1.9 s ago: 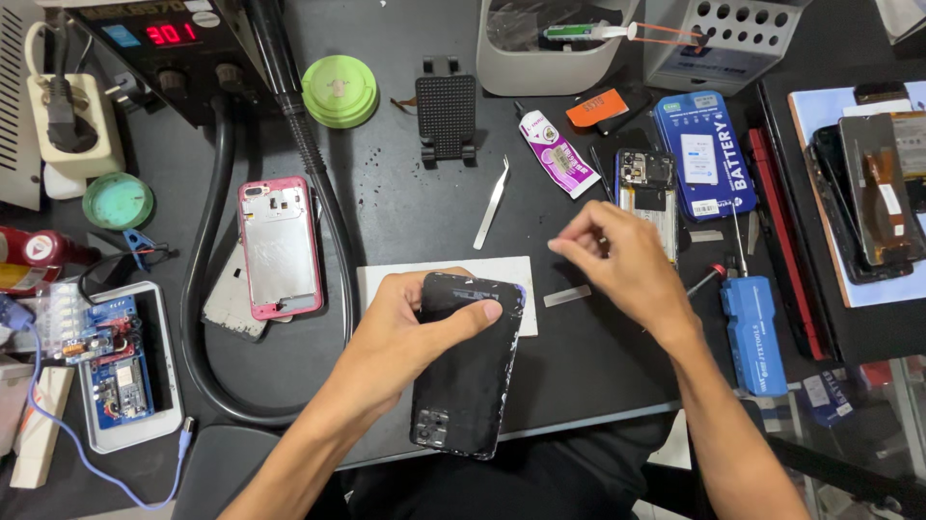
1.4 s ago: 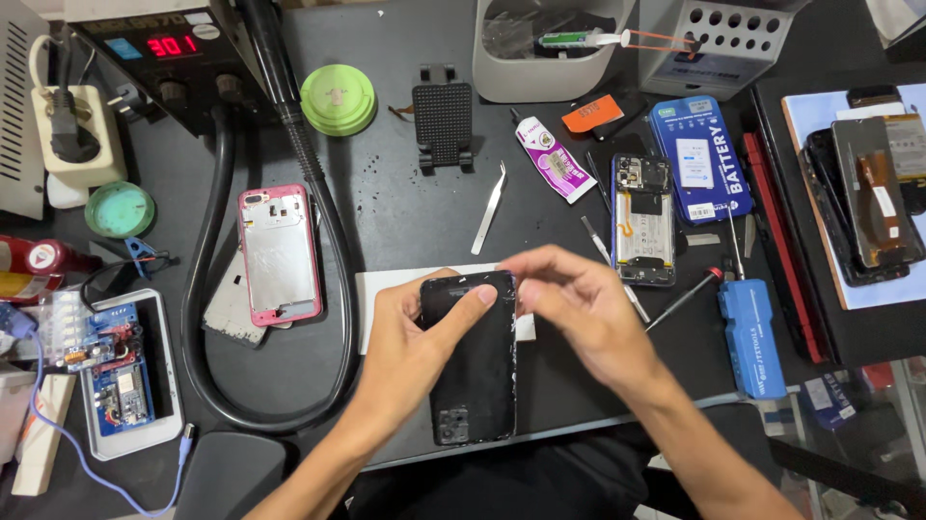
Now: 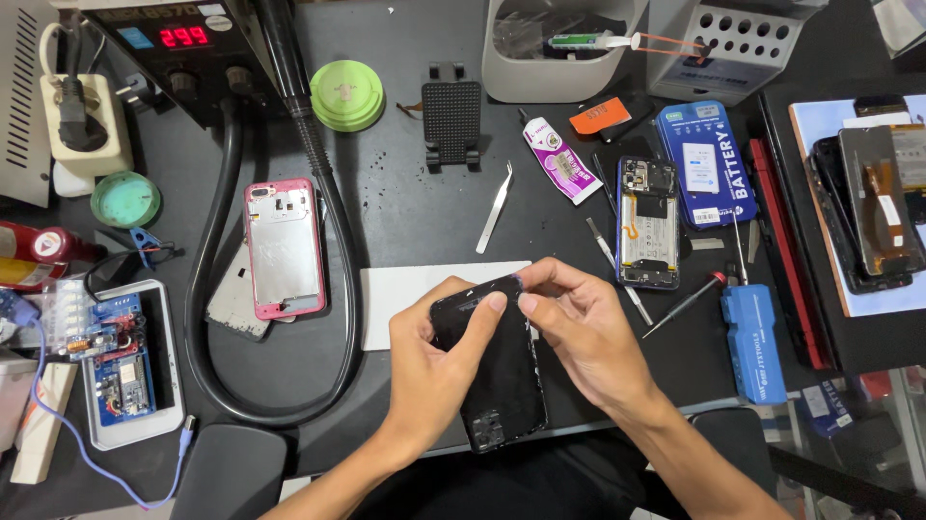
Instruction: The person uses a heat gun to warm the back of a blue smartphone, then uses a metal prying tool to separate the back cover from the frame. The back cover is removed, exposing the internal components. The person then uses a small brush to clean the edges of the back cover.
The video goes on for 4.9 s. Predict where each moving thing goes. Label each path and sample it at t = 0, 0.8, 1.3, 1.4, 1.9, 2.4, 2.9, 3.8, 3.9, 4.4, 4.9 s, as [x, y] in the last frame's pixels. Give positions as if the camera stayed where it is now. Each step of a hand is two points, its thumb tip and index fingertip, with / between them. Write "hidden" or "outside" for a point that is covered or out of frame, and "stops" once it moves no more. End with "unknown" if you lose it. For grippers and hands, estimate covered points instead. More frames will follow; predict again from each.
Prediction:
right hand: [524, 300]/[514, 287] [525, 300]/[515, 289] [527, 299]/[518, 291] [527, 301]/[516, 288] [525, 299]/[516, 288] [523, 300]/[517, 290] [524, 285]/[516, 289] [528, 275]/[529, 297] [537, 269]/[518, 283] [521, 282]/[509, 278] [515, 297]/[516, 272]

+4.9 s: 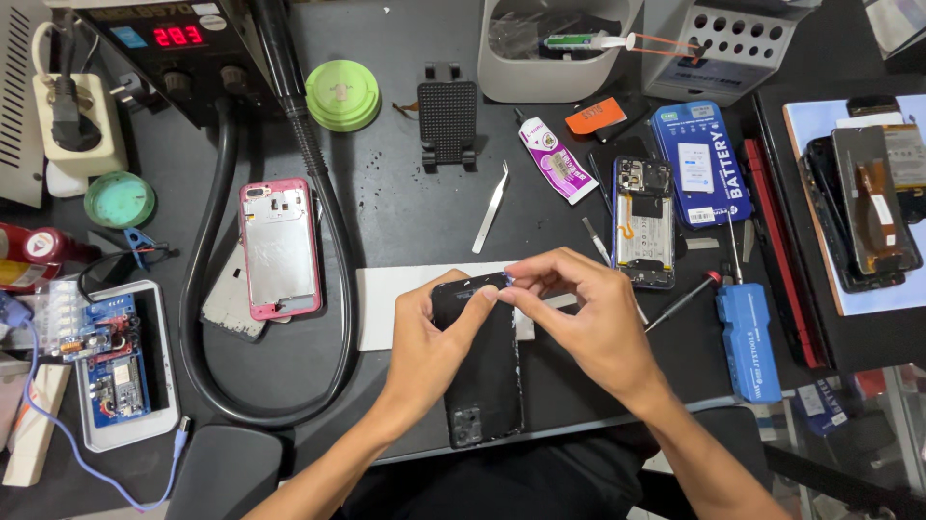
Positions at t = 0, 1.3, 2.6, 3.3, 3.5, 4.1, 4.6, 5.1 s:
left hand: [493, 289]/[476, 320] [495, 299]/[496, 310] [502, 301]/[499, 322] [501, 299]/[495, 324] [505, 300]/[502, 322] [501, 302]/[493, 327] [498, 300]/[489, 325] [489, 294]/[495, 306]
right hand: [511, 296]/[512, 272] [551, 286]/[536, 279] [527, 298]/[520, 286] [524, 293]/[518, 285] [526, 291]/[520, 288] [516, 287]/[513, 297] [519, 289]/[510, 291] [523, 282]/[501, 281]

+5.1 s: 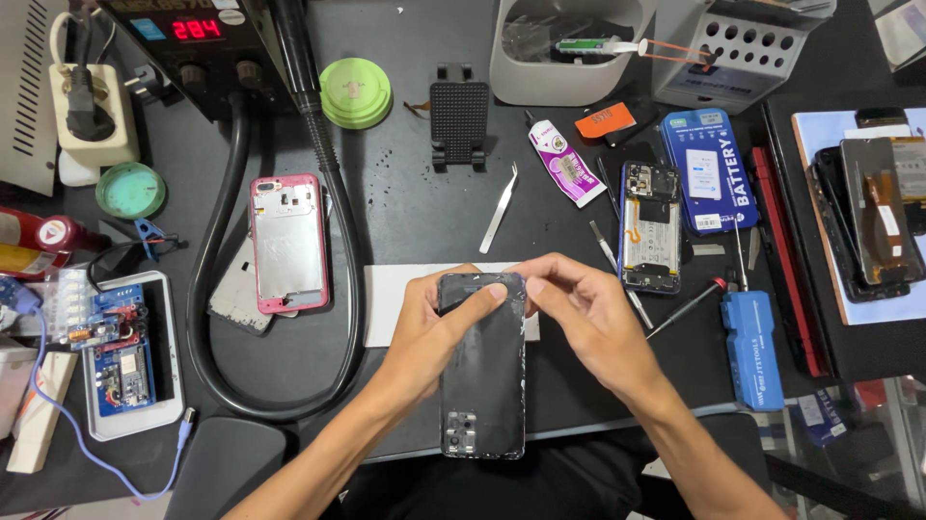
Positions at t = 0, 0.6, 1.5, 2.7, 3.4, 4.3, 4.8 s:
black phone back cover: [482, 367] [458, 365] [448, 351] [451, 357] stops
silver craft knife: [621, 273] [621, 273] [604, 288] [536, 342] [537, 349] [551, 369] [535, 358]
left hand: [498, 294]/[504, 306] [490, 313]/[468, 304] [497, 371]/[483, 314] [498, 366]/[479, 308] [498, 361]/[484, 309] [492, 359]/[486, 309] [490, 360]/[484, 310]
right hand: [532, 283]/[509, 281] [637, 321]/[655, 308] [630, 345]/[647, 339] [517, 344]/[527, 332] [511, 345]/[524, 335] [532, 365]/[551, 352] [515, 350]/[523, 335]

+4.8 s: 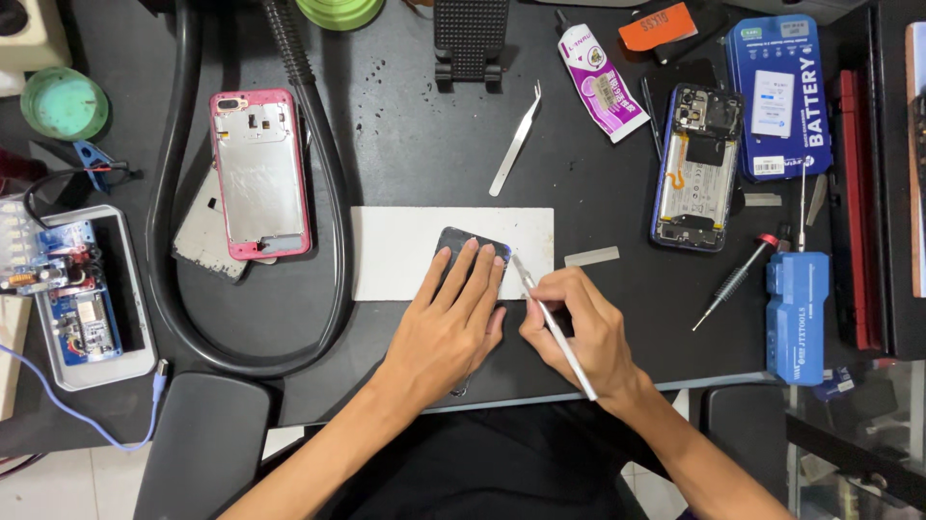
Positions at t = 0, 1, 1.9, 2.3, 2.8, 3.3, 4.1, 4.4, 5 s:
black phone back cover: [456, 311] [452, 310] [452, 311] [451, 311] [452, 311] [452, 310] [444, 293] [443, 293] [444, 270]
silver craft knife: [554, 328] [548, 323] [551, 322] [551, 324] [547, 320] [551, 320] [572, 329] [576, 342] [573, 348]
left hand: [499, 314]/[496, 259] [493, 315]/[497, 261] [494, 313]/[498, 262] [493, 315]/[496, 262] [493, 317]/[497, 262] [495, 316]/[498, 263] [484, 334]/[506, 274] [483, 323]/[503, 275] [492, 320]/[510, 279]
right hand: [528, 305]/[540, 291] [523, 304]/[534, 292] [523, 301]/[533, 288] [522, 301]/[534, 291] [523, 299]/[533, 289] [523, 297]/[535, 289] [544, 301]/[555, 291] [545, 313]/[559, 302] [544, 319]/[556, 309]

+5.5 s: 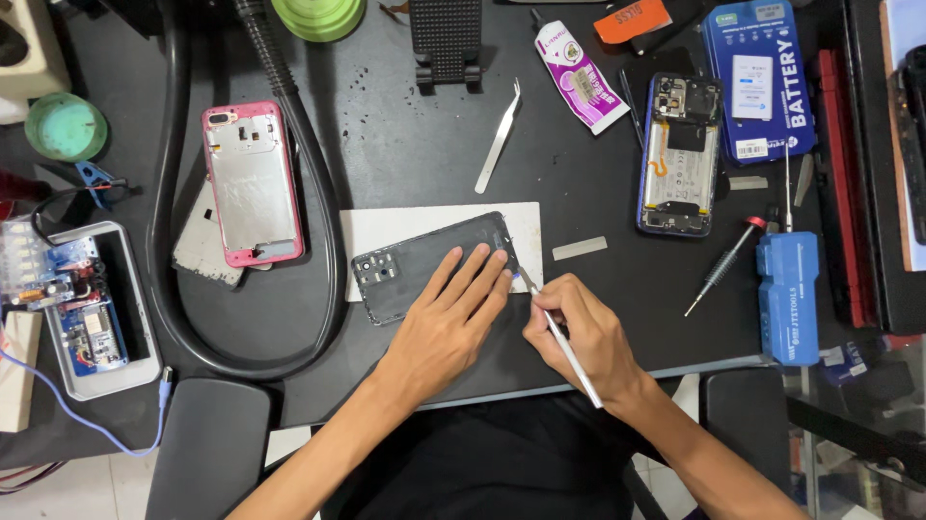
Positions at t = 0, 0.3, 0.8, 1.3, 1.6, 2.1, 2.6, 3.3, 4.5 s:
silver craft knife: [560, 337] [565, 337] [561, 335] [554, 333] [553, 329] [554, 326] [555, 326] [556, 330] [586, 177]
left hand: [484, 312]/[505, 272] [489, 311]/[505, 271] [482, 310]/[502, 270] [484, 311]/[502, 273] [485, 311]/[503, 273] [489, 312]/[505, 274] [488, 314]/[505, 274] [487, 315]/[504, 273] [491, 293]/[479, 197]
right hand: [534, 311]/[543, 299] [532, 310]/[545, 298] [529, 308]/[541, 296] [529, 308]/[540, 296] [528, 305]/[539, 292] [529, 298]/[540, 288] [527, 298]/[537, 290] [525, 301]/[538, 291] [539, 300]/[578, 217]

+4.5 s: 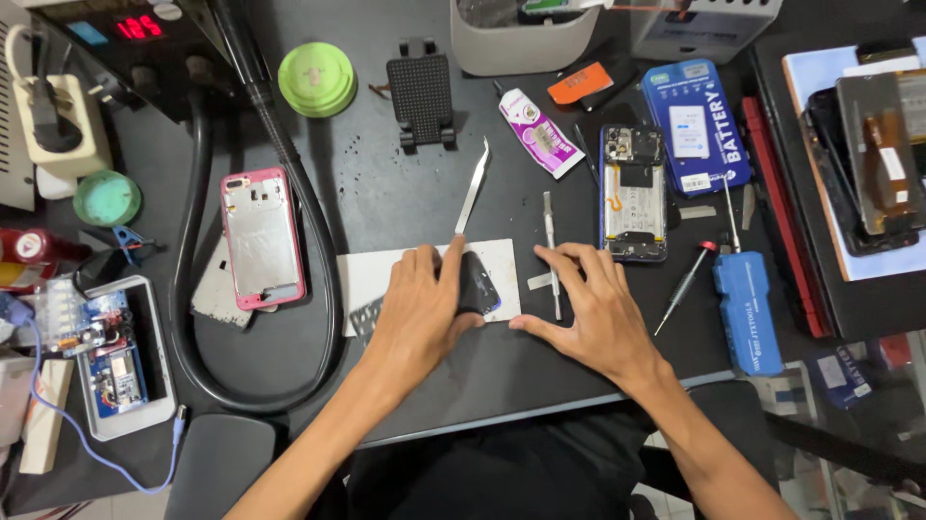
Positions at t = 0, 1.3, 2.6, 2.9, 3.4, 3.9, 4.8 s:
black phone back cover: [425, 300] [440, 336] [455, 354] [456, 354] [445, 352] stops
left hand: [474, 322]/[456, 239] [478, 292]/[469, 307] [501, 303]/[486, 315] [501, 302]/[500, 297] [491, 304]/[482, 315] [496, 302]/[476, 314] [497, 304]/[490, 309]
right hand: [515, 325]/[542, 250] [503, 272]/[492, 262] [494, 276]/[492, 282] [476, 271]/[495, 283] [504, 291]/[488, 283] [490, 282]/[493, 283] [503, 285]/[488, 275]

